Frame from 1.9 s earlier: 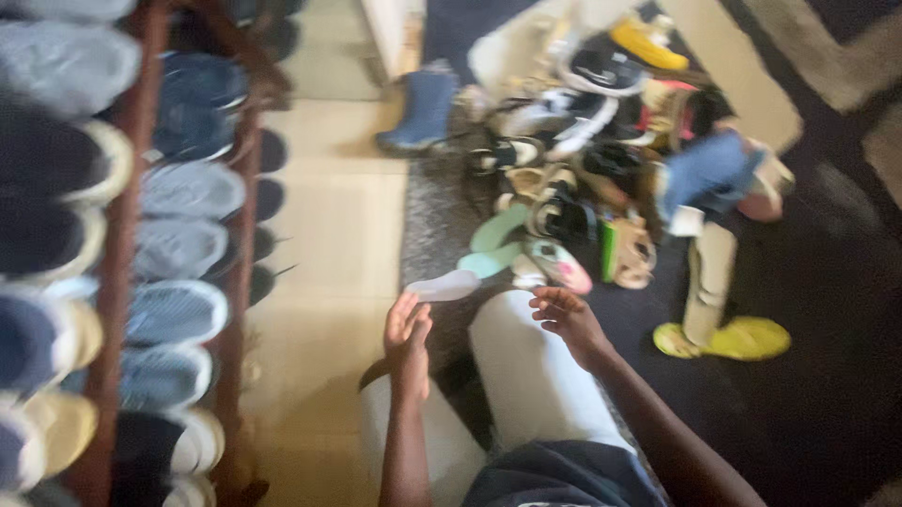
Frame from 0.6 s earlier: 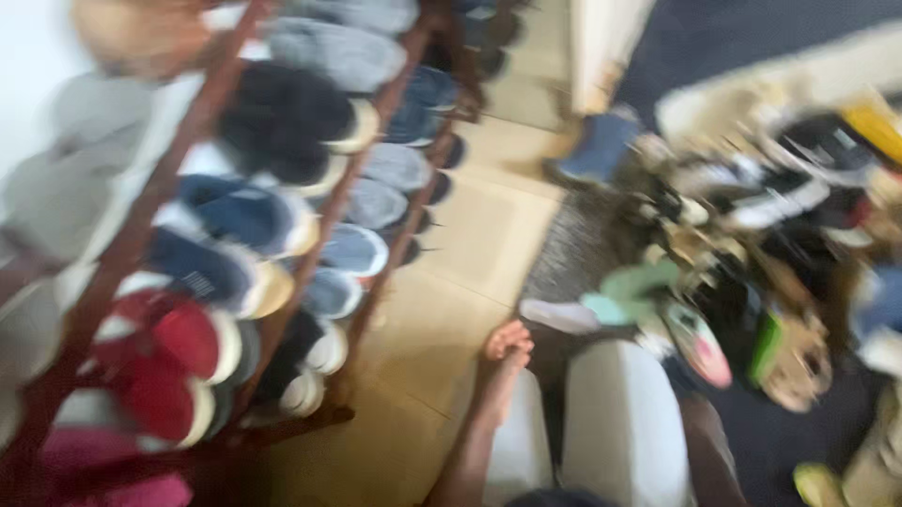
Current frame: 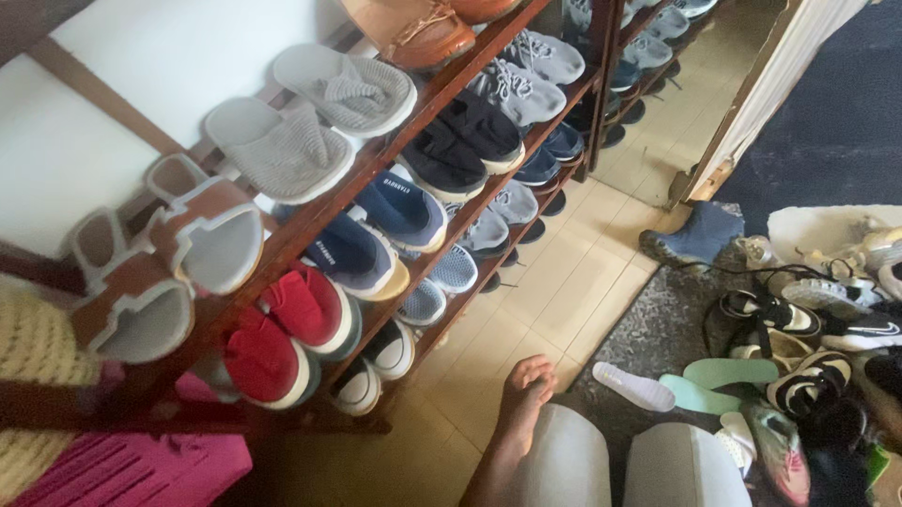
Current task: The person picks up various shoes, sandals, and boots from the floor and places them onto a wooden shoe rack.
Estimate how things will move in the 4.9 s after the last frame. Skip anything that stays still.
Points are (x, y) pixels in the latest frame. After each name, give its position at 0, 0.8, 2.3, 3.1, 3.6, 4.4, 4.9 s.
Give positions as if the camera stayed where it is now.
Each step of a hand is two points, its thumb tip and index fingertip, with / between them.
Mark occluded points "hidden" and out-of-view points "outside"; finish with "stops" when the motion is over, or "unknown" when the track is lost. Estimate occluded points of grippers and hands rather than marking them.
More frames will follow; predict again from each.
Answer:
blue rubber boot: outside outside outside (881, 429) (632, 318) (646, 283) (646, 283)
black leather shoe: (839, 430) (839, 430) (839, 430) (839, 430) (839, 430) (839, 430) (831, 395)
white insole: (736, 442) (718, 380) (669, 379) stops
left hand: (549, 375)/(546, 361) (531, 391)/(529, 377) (692, 436)/(679, 416) (714, 439)/(691, 412) (632, 350)/(610, 332) (681, 333)/(675, 316) (873, 419)/(849, 395)
right hand: (750, 423)/(751, 424) (757, 389)/(756, 379) outside outside/(848, 488) (752, 425)/(756, 399) outside outside

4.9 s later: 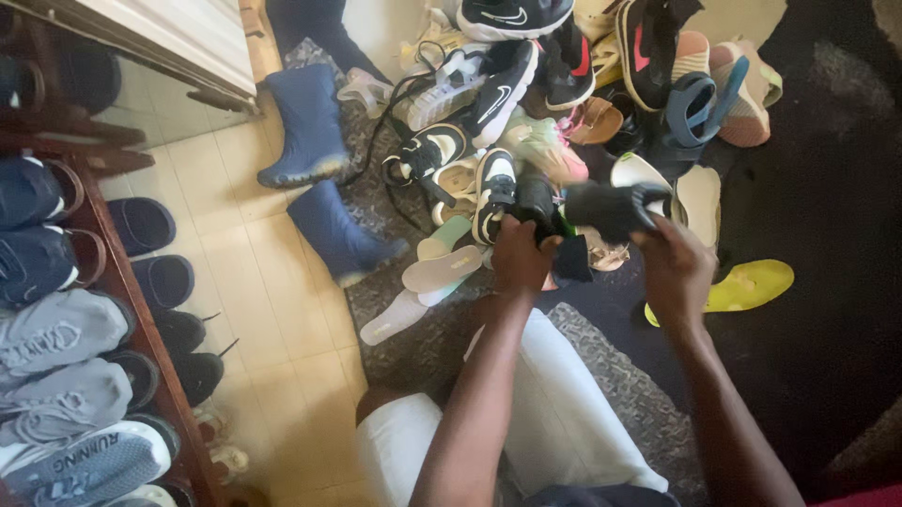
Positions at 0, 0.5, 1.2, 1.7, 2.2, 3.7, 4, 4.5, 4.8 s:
black leather shoe: (612, 208) (620, 261) (423, 327) (417, 322) (412, 310) outside hidden hidden hidden
black leather shoe: (534, 206) (505, 233) (393, 333) (397, 338) (389, 333) outside outside hidden hidden
left hand: (556, 241)/(533, 230) (509, 275)/(508, 285) (412, 356)/(401, 354) (440, 346)/(435, 339) (420, 354)/(420, 346) outside outside unknown
right hand: (635, 237)/(643, 225) (628, 286)/(641, 275) (421, 362)/(420, 335) (443, 353)/(439, 306) (427, 346)/(439, 301) outside unknown

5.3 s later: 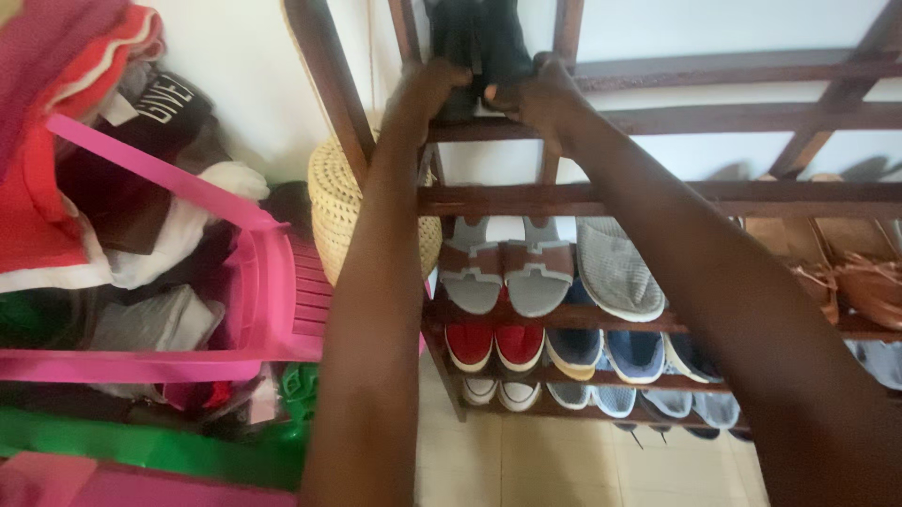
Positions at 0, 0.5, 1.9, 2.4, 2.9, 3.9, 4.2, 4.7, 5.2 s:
black leather shoe: (505, 49) (489, 66) (484, 51) (493, 68) (489, 65) (482, 59) (489, 64) (481, 70) (489, 65)
black leather shoe: (454, 49) (437, 66) (443, 53) (444, 77) (442, 72) (434, 63) (430, 67) stops
left hand: (465, 70)/(449, 71) (459, 88)/(438, 87) (454, 59)/(424, 30) (449, 60)/(434, 46) (456, 72)/(420, 51) (448, 53)/(406, 28) (443, 66)/(408, 64) (439, 73)/(408, 71) (435, 60)/(394, 43)
right hand: (487, 92)/(520, 71) (473, 97)/(504, 93) (476, 64)/(499, 32) (478, 71)/(503, 39) (476, 77)/(509, 28) (468, 81)/(517, 18) (473, 61)/(512, 37) (471, 75)/(521, 57) (480, 65)/(526, 44)

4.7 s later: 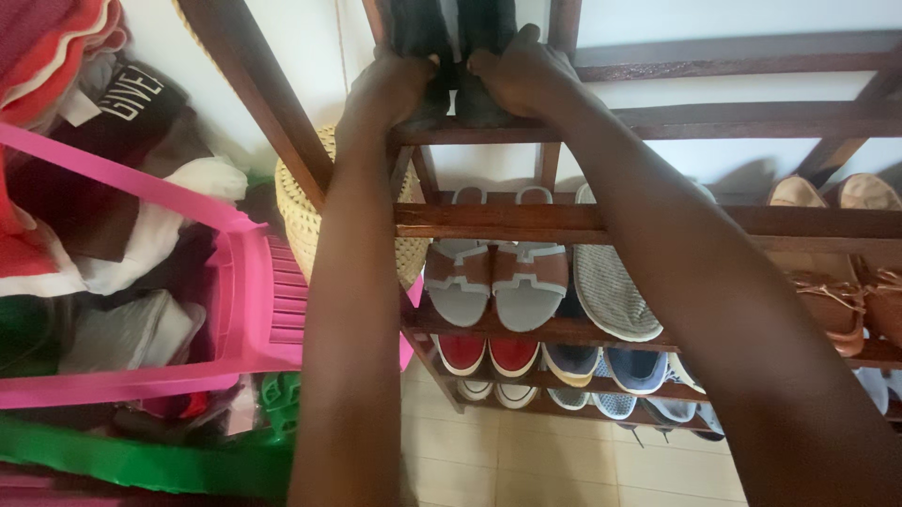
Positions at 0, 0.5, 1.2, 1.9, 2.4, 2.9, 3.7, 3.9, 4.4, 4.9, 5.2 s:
black leather shoe: (485, 54) (495, 47) (485, 45) (514, 60) hidden hidden hidden hidden hidden hidden hidden
black leather shoe: (421, 54) (422, 46) (426, 43) (456, 40) hidden hidden hidden hidden hidden hidden hidden
left hand: (436, 59)/(403, 54) (432, 42)/(389, 19) (447, 39)/(402, 11) (478, 58)/(432, 7) outside outside outside outside outside outside outside
right hand: (472, 60)/(532, 39) (483, 49)/(539, 23) (474, 49)/(525, 36) (565, 176)/(609, 98) outside outside outside outside outside outside outside

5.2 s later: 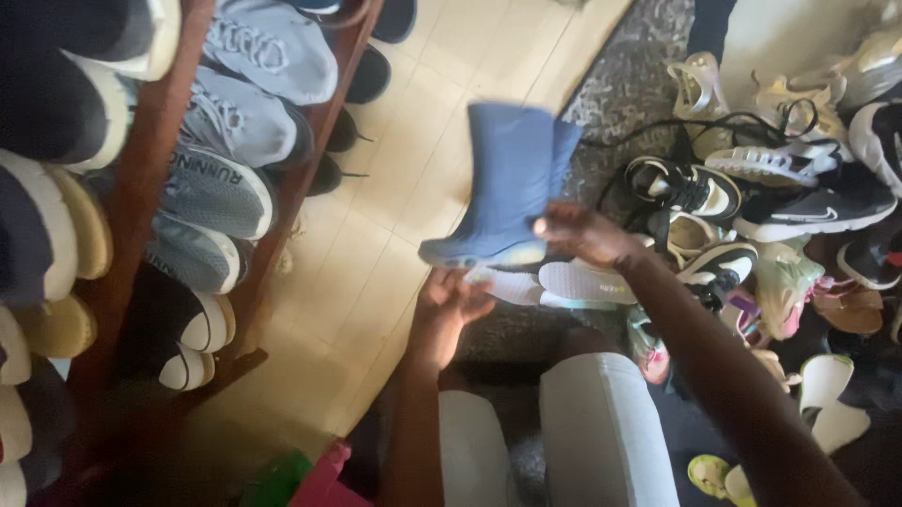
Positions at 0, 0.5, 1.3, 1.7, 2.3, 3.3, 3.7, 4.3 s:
blue rubber boot: (565, 152) (546, 180) (469, 368) (431, 461) outside (374, 503) outside hidden
blue rubber boot: (500, 190) (443, 258) (402, 405) (389, 454) outside (349, 495) outside hidden
left hand: (457, 285)/(455, 256) (455, 314)/(426, 302) outside/(375, 427) outside/(392, 469) outside outside/(373, 494) outside outside
right hand: (541, 227)/(530, 223) (552, 250)/(570, 207) (502, 485)/(474, 471) outside outside outside outside unknown

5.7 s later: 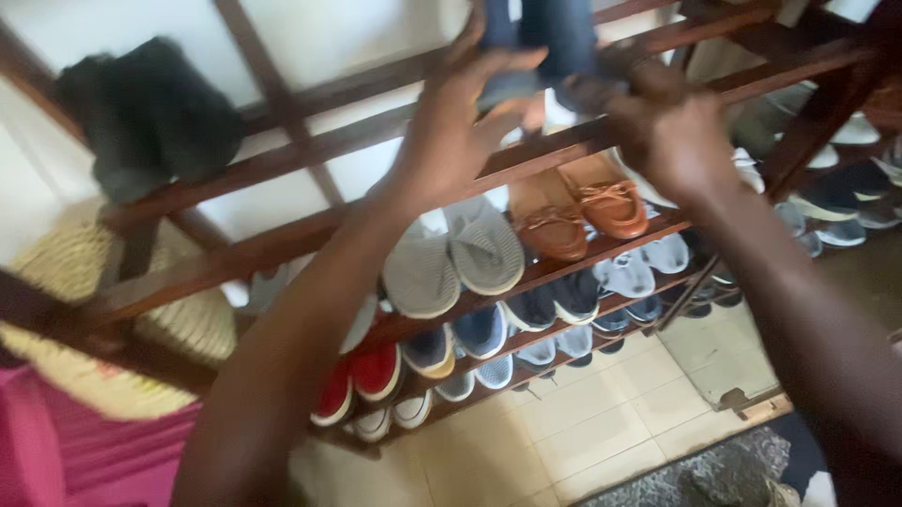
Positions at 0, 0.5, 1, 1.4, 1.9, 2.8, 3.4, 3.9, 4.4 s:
blue rubber boot: (567, 42) outside outside outside outside outside outside outside outside
blue rubber boot: (505, 49) outside outside outside outside outside outside stops
left hand: (531, 116)/(534, 63) outside (700, 19)/outside (692, 31)/outside (683, 6)/outside (663, 10)/outside (663, 11)/outside (670, 23)/outside (661, 21)/outside
right hand: (605, 117)/(576, 87) (757, 20)/outside (746, 34)/(771, 22) (712, 34)/(748, 10) (713, 28)/outside (733, 12)/outside (721, 17)/outside (729, 14)/outside (719, 17)/outside

